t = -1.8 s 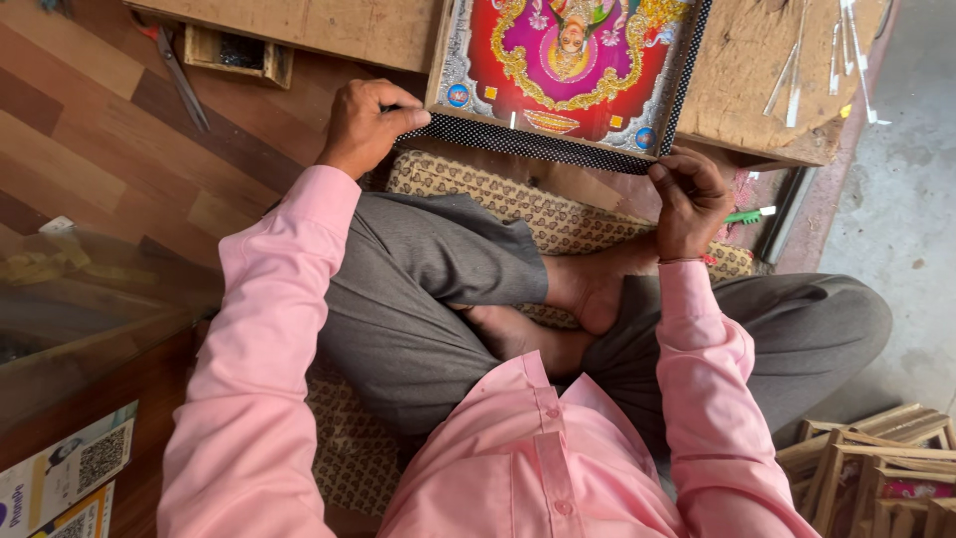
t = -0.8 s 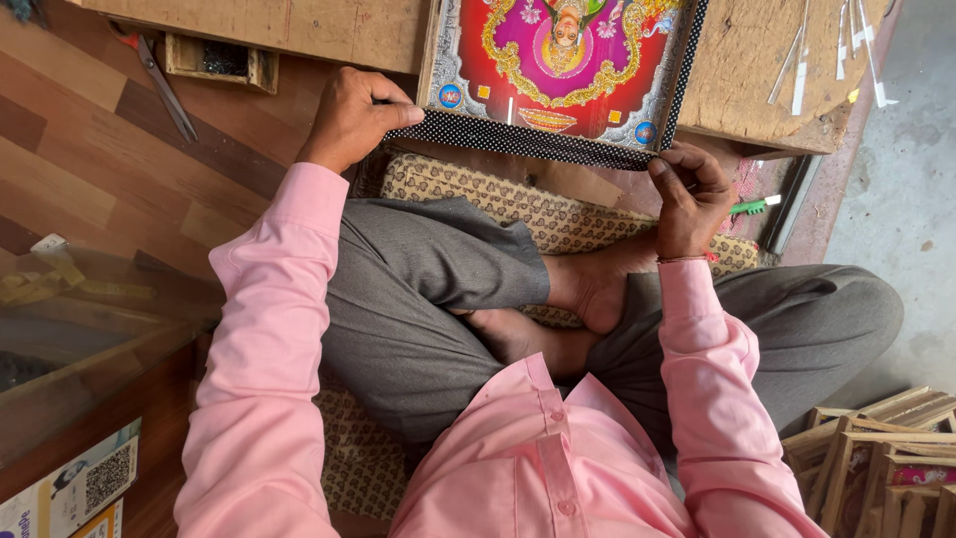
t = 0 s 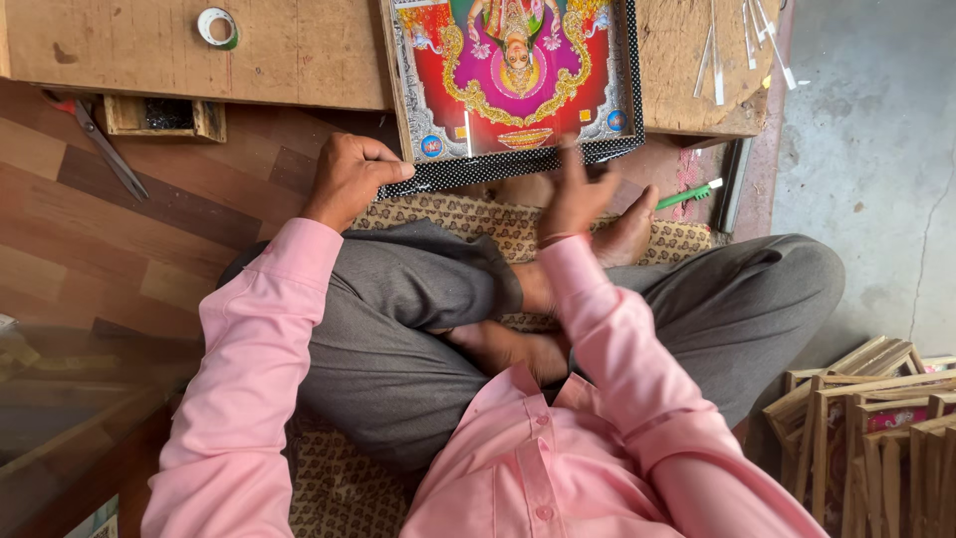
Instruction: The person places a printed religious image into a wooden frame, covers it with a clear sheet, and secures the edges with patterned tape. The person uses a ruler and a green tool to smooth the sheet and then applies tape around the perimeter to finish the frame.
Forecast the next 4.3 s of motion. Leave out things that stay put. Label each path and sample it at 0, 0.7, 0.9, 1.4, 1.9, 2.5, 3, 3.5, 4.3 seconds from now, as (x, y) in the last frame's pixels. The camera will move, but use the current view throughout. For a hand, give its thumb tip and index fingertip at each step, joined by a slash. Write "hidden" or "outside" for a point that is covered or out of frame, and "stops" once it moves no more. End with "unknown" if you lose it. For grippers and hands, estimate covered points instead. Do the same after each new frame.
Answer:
wooden-framed colorful deity picture: (511, 27) (515, 8) (515, 18) (587, 17) (602, 37) (560, 190) (615, 281) (641, 264) (637, 181)
black polka-dot tape roll: (381, 190) (384, 190) (395, 202) (501, 245) outside (950, 367) (931, 326) outside (945, 196)
left hand: (407, 169)/(400, 167) (412, 169)/(411, 169) (422, 184)/(421, 184) (492, 200)/(480, 183) (449, 103)/(397, 66) (559, 209)/(549, 183) (733, 261)/(717, 230) (721, 160)/(687, 183) (827, 86)/(772, 77)
right hand: (574, 140)/(598, 149) (433, 157)/(435, 149) (493, 153)/(485, 142) (616, 169)/(614, 155) (899, 308)/(917, 260) (762, 243)/(701, 184) (727, 253)/(691, 190) (878, 241)/(877, 196) outside/(921, 102)

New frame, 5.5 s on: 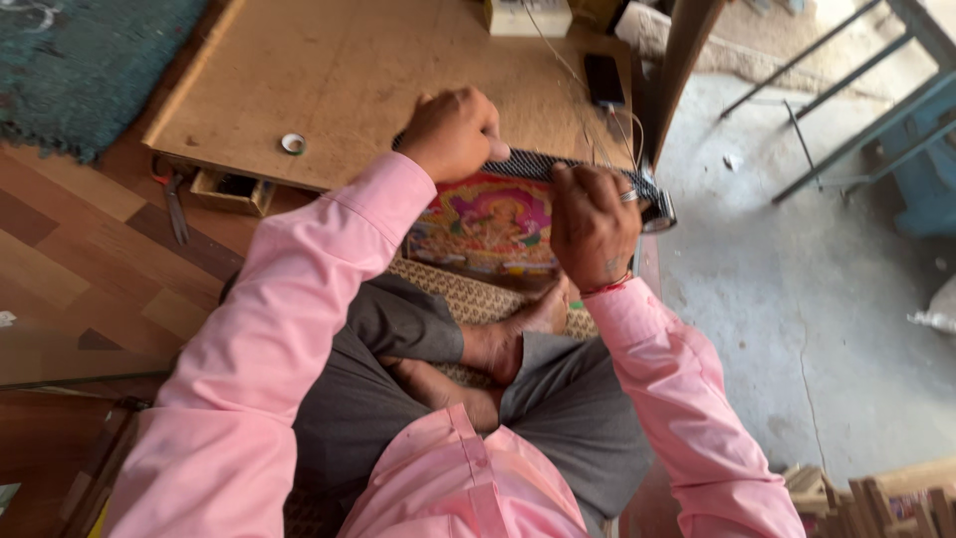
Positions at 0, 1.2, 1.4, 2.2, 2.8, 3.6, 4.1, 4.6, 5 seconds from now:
wooden-framed colorful deity picture: (500, 221) (491, 219) (508, 212) (521, 214) (502, 209) (509, 196) (501, 196) (502, 199) (491, 211)
black polka-dot tape roll: (657, 215) (645, 219) (654, 219) (662, 205) (667, 195) (652, 177) (640, 171) (645, 180) (640, 195)
left hand: (510, 151)/(490, 147) (413, 136)/(411, 137) (415, 130)/(416, 135) (416, 120)/(412, 124) (380, 111)/(378, 109) (386, 114)/(385, 121) (386, 109)/(385, 117) (386, 120)/(385, 126) (382, 144)/(384, 152)
right hand: (554, 186)/(557, 163) (507, 181)/(506, 163) (457, 175)/(446, 143) (622, 184)/(625, 169) (685, 181)/(692, 177) (619, 228)/(617, 225) (604, 230)/(608, 228) (585, 219)/(600, 208) (662, 225)/(661, 225)

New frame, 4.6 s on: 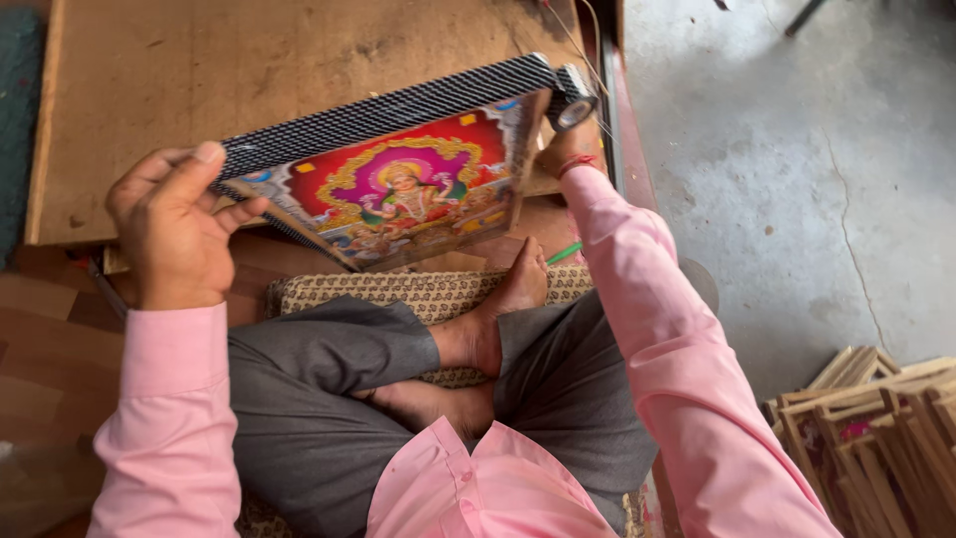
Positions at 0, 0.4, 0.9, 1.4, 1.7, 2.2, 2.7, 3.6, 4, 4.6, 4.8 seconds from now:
wooden-framed colorful deity picture: (403, 187) (383, 218) (390, 258) (382, 263) (379, 264) (384, 267) (381, 265) (389, 239) (397, 219) (391, 210) (391, 205)
black polka-dot tape roll: (572, 102) (556, 141) (587, 233) (570, 243) (571, 255) (562, 262) (563, 262) (573, 172) (579, 158) (576, 153) (578, 144)
thin clear strip: hidden hidden hidden (423, 228) (422, 225) (407, 229) (386, 208) hidden hidden hidden hidden
left hand: (206, 149)/(209, 157) (206, 189)/(216, 196) (256, 244)/(263, 250) (249, 258)/(260, 267) (252, 259)/(263, 270) (256, 261)/(266, 270) (258, 262)/(270, 267) (224, 191)/(239, 200) (234, 165)/(249, 169) (252, 157)/(254, 175) (250, 150)/(252, 168)
right hand: (543, 145)/(557, 124) (624, 137)/(623, 135) (467, 237)/(463, 217) (447, 251)/(442, 232) (444, 240)/(436, 227) (419, 277)/(412, 257) (400, 249)/(392, 235) (588, 167)/(587, 141) (707, 110)/(710, 97) (360, 133)/(394, 133) (361, 118)/(397, 120)

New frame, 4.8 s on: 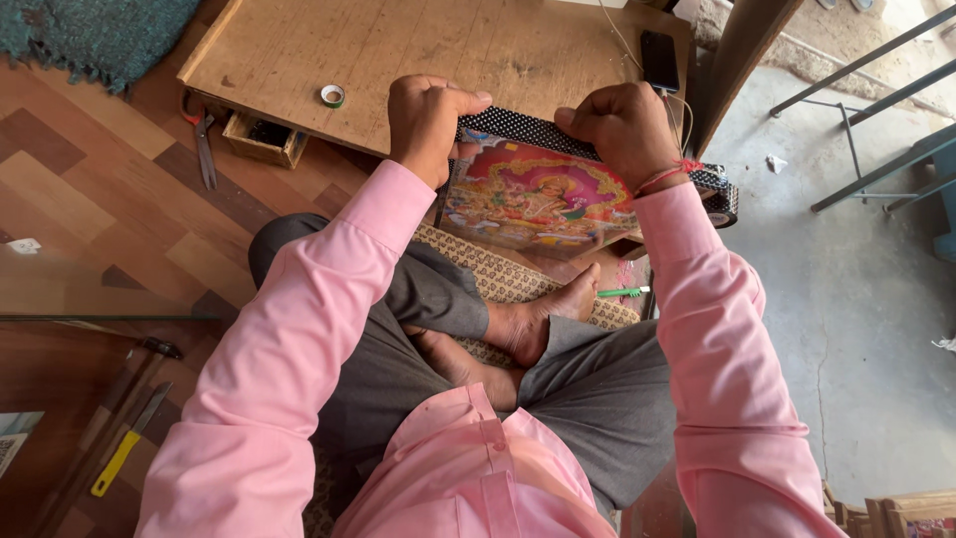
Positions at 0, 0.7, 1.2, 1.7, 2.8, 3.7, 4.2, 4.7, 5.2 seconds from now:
wooden-framed colorful deity picture: (547, 188) (553, 186) (547, 199) (582, 197) (570, 202) (577, 201) (570, 203) (567, 194) (571, 203)
black polka-dot tape roll: (720, 205) (714, 192) (717, 202) (732, 222) hidden (740, 217) (728, 208) (718, 211) (720, 211)
left hand: (482, 98)/(473, 111) (480, 100)/(476, 104) (511, 140)/(521, 106) (627, 180)/(631, 106) (635, 138)/(602, 142) (599, 168)/(602, 147) (585, 179)/(579, 155) (500, 125)/(485, 103) (599, 160)/(580, 148)
right hand: (561, 118)/(578, 133) (544, 145)/(546, 121) (534, 151)/(541, 138) (707, 175)/(702, 173) (674, 189)/(682, 161) (625, 179)/(627, 148) (610, 188)/(616, 162) (693, 190)/(699, 163) (680, 189)/(697, 163)

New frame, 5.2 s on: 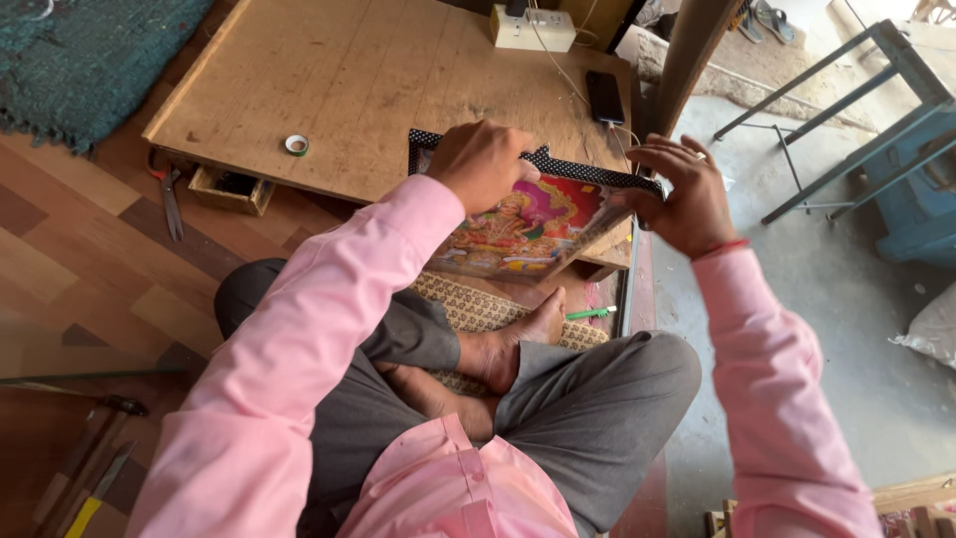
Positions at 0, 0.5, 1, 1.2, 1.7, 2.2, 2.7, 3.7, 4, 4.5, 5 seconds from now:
wooden-framed colorful deity picture: (518, 214) (519, 204) (522, 208) (523, 208) (518, 215) (513, 216) (520, 222) (508, 215) (504, 212) (523, 209) (468, 192)
black polka-dot tape roll: (657, 207) (659, 206) (660, 211) (659, 211) (664, 222) (662, 216) (669, 222) (649, 215) (668, 214) (700, 211) (611, 283)
left hand: (538, 171)/(520, 161) (525, 171)/(536, 140) (516, 173)/(550, 144) (515, 172)/(548, 139) (550, 152)/(535, 151) (547, 164)/(521, 162) (527, 135)/(530, 138) (443, 167)/(434, 144) (428, 149)/(418, 132) (408, 277)/(405, 283) (355, 231)/(355, 229)
right hand: (616, 190)/(629, 164) (486, 244)/(509, 231) (474, 261)/(491, 224) (478, 254)/(501, 230) (550, 183)/(570, 152) (541, 191)/(554, 163) (545, 199)/(545, 175) (625, 199)/(634, 173) (599, 193)/(606, 164) (616, 147)/(620, 137) (620, 194)/(606, 201)

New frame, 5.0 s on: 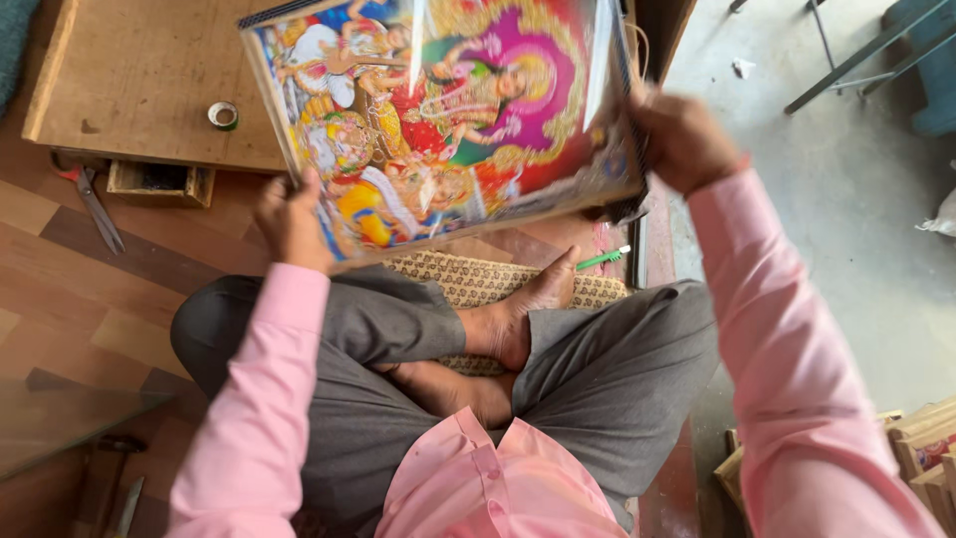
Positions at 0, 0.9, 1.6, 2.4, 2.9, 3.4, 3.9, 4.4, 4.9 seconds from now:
wooden-framed colorful deity picture: (444, 112) (451, 130) (442, 125) (426, 129) (426, 132) (425, 142) (432, 141) (433, 145) (436, 149)
black polka-dot tape roll: (624, 209) (549, 255) (528, 257) (267, 208) (271, 207) stops
left hand: (316, 174)/(316, 170) (435, 177)/(425, 147) (530, 272)/(529, 256) (299, 219)/(278, 192) (299, 211)/(290, 184) (297, 214)/(288, 190) (301, 214)/(293, 193) stops
right hand: (638, 98)/(619, 108) (570, 210)/(557, 206) (561, 202)/(549, 202) (571, 213)/(565, 206) (549, 228)/(552, 215) (549, 229)/(554, 221) stops

